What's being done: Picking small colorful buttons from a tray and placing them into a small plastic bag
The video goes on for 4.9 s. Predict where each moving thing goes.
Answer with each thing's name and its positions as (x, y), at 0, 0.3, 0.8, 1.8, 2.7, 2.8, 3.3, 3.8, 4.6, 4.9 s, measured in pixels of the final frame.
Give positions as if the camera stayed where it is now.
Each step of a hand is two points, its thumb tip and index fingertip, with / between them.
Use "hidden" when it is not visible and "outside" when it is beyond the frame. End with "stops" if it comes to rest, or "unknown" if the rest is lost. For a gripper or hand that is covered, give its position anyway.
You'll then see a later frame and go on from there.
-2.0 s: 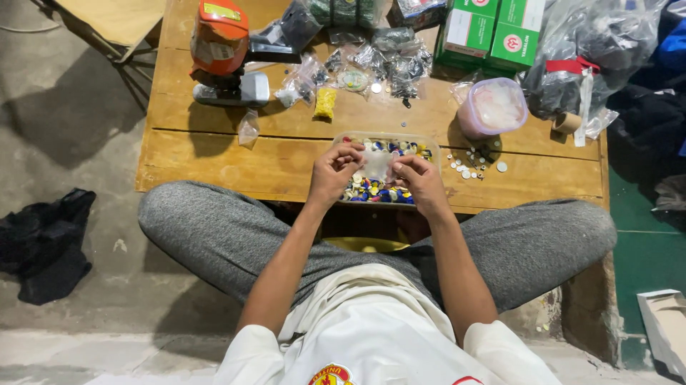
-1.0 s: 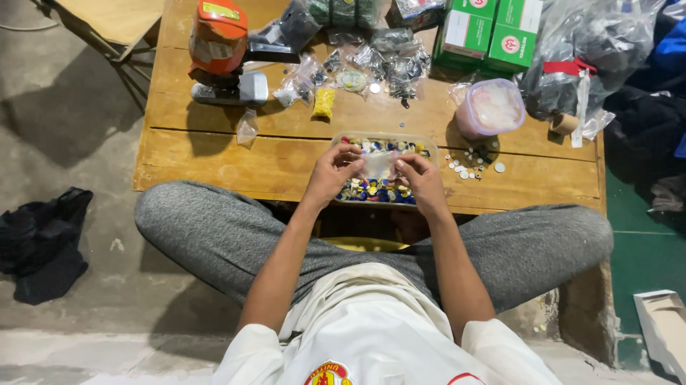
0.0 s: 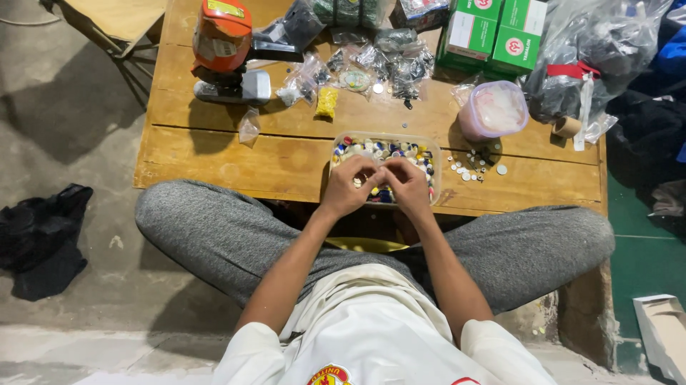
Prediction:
left hand: (385, 174)/(379, 172) (376, 167)/(375, 166) (381, 171)/(378, 171) (378, 190)/(383, 159) (374, 184)/(379, 159) (374, 185)/(379, 160) (374, 185)/(377, 161) (377, 191)/(382, 168) (375, 188)/(376, 166) (370, 178)/(367, 146)
right hand: (380, 169)/(381, 163) (373, 177)/(377, 171) (382, 171)/(388, 169) (387, 170)/(388, 165) (385, 171)/(387, 164) (385, 172)/(385, 166) (384, 172)/(382, 167) (381, 179)/(375, 172) (399, 176)/(392, 164) (390, 174)/(385, 159)

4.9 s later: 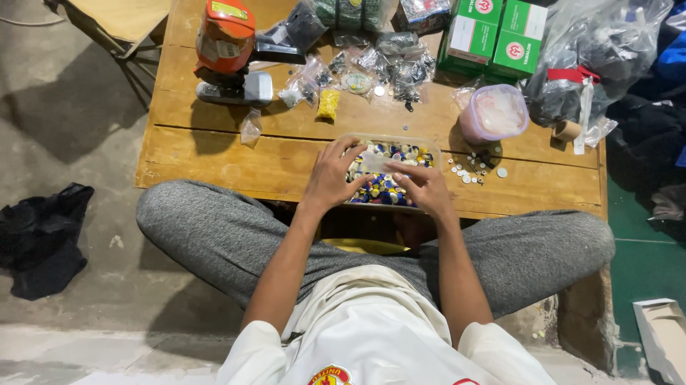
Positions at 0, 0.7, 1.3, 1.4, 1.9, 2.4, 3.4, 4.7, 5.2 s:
left hand: (371, 179)/(368, 147) (379, 184)/(383, 160) (392, 177)/(389, 145) (392, 178)/(388, 145) (387, 175)/(381, 146) (386, 174)/(379, 147) (385, 172)/(375, 148) (389, 183)/(388, 154) (383, 170)/(372, 146)
right hand: (392, 175)/(387, 160) (390, 179)/(383, 164) (381, 185)/(390, 178) (383, 182)/(392, 177) (400, 165)/(396, 151) (391, 174)/(395, 153) (397, 170)/(398, 160) (397, 166)/(401, 156) (406, 161)/(402, 153)

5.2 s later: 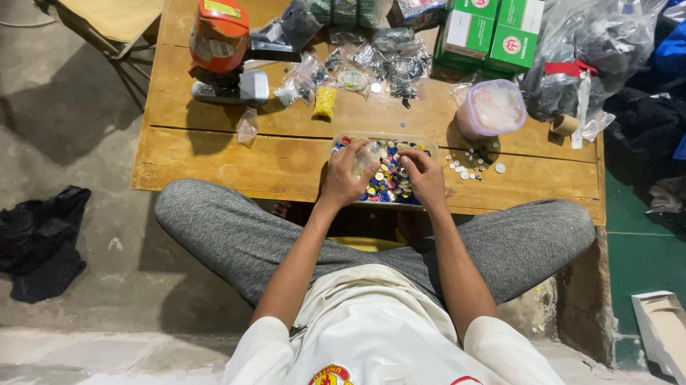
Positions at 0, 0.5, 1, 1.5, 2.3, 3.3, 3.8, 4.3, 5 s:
left hand: (380, 168)/(369, 144) (374, 158)/(359, 138) (378, 164)/(362, 140) (386, 175)/(378, 148) (383, 169)/(372, 148) (379, 164)/(368, 144) (379, 160)/(369, 139) (388, 167)/(382, 145) (371, 153)/(361, 133)
right hand: (403, 158)/(399, 151) (399, 156)/(395, 149) (386, 165)/(384, 157) (392, 159)/(392, 150) (446, 209)/(454, 187) (412, 184)/(414, 167) (387, 160)/(385, 152) (394, 154)/(393, 146) (412, 152)/(410, 142)

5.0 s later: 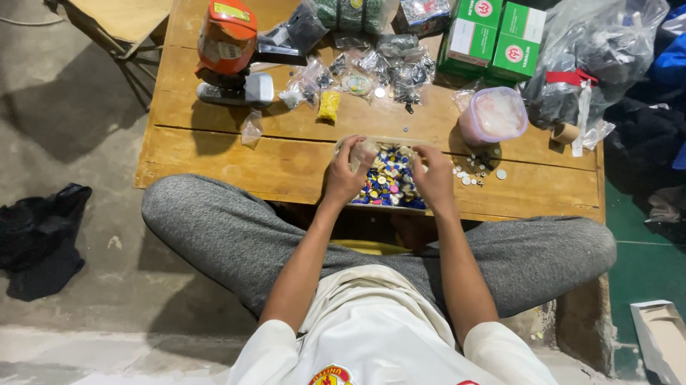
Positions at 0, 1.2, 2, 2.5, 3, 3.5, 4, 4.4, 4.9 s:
small clear plastic bag: (363, 155) (375, 162) (373, 165) (366, 159) (369, 164) (371, 165) (371, 163) (381, 170) (374, 167)
left hand: (374, 157)/(364, 137) (390, 173)/(377, 149) (390, 174)/(379, 155) (383, 164)/(368, 144) (386, 167)/(372, 147) (388, 169)/(374, 149) (389, 170)/(375, 150) (393, 182)/(387, 156) (389, 174)/(380, 154)
right hand: (414, 158)/(413, 147) (396, 161)/(393, 151) (408, 156)/(406, 150) (403, 171)/(395, 161) (392, 178)/(388, 170) (395, 173)/(393, 165) (410, 159)/(402, 152) (400, 161)/(401, 155) (399, 163)/(402, 152)

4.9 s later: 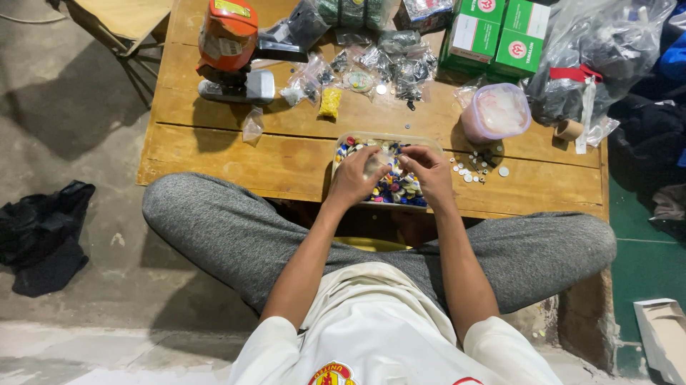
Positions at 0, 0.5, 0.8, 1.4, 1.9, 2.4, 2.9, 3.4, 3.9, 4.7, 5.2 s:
small clear plastic bag: (375, 164) (367, 155) (367, 155) (371, 158) (371, 159) (376, 162) (379, 166) (363, 155) (369, 155) (377, 166) (369, 162)
left hand: (390, 171)/(381, 151) (380, 157)/(369, 143) (380, 157)/(370, 143) (386, 164)/(375, 148) (387, 163)/(376, 147) (391, 171)/(381, 149) (393, 173)/(383, 153) (375, 154)/(359, 143) (385, 164)/(365, 146) (391, 176)/(380, 153) (384, 166)/(371, 150)
right hand: (400, 160)/(404, 149) (410, 155)/(412, 146) (409, 155)/(411, 146) (411, 151)/(408, 146) (389, 170)/(388, 159) (403, 156)/(403, 149) (402, 154)/(399, 147) (387, 152)/(382, 144) (394, 158)/(395, 148) (391, 163)/(386, 152) (405, 161)/(397, 150)

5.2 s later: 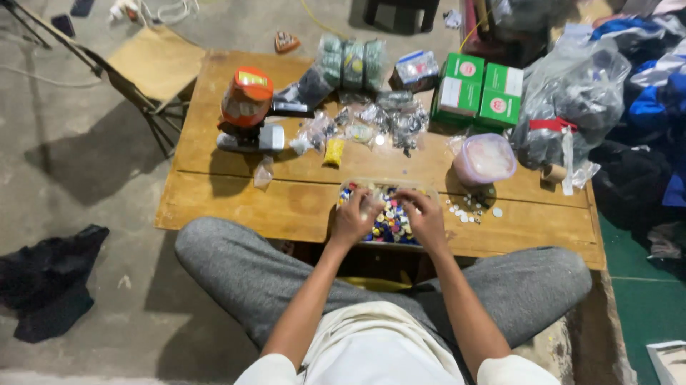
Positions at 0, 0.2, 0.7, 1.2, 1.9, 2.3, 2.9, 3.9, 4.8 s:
left hand: (383, 207)/(371, 194) (370, 198)/(357, 188) (372, 199)/(356, 189) (379, 201)/(362, 187) (381, 202)/(366, 188) (383, 204)/(367, 190) (384, 206)/(369, 192) (393, 219)/(381, 198) (384, 208)/(372, 193)
right hand: (402, 202)/(395, 193) (398, 197)/(392, 187) (382, 205)/(380, 197) (399, 204)/(400, 193) (398, 205)/(395, 193) (397, 207)/(393, 197) (405, 199)/(404, 185) (395, 199)/(395, 189) (382, 209)/(385, 204)

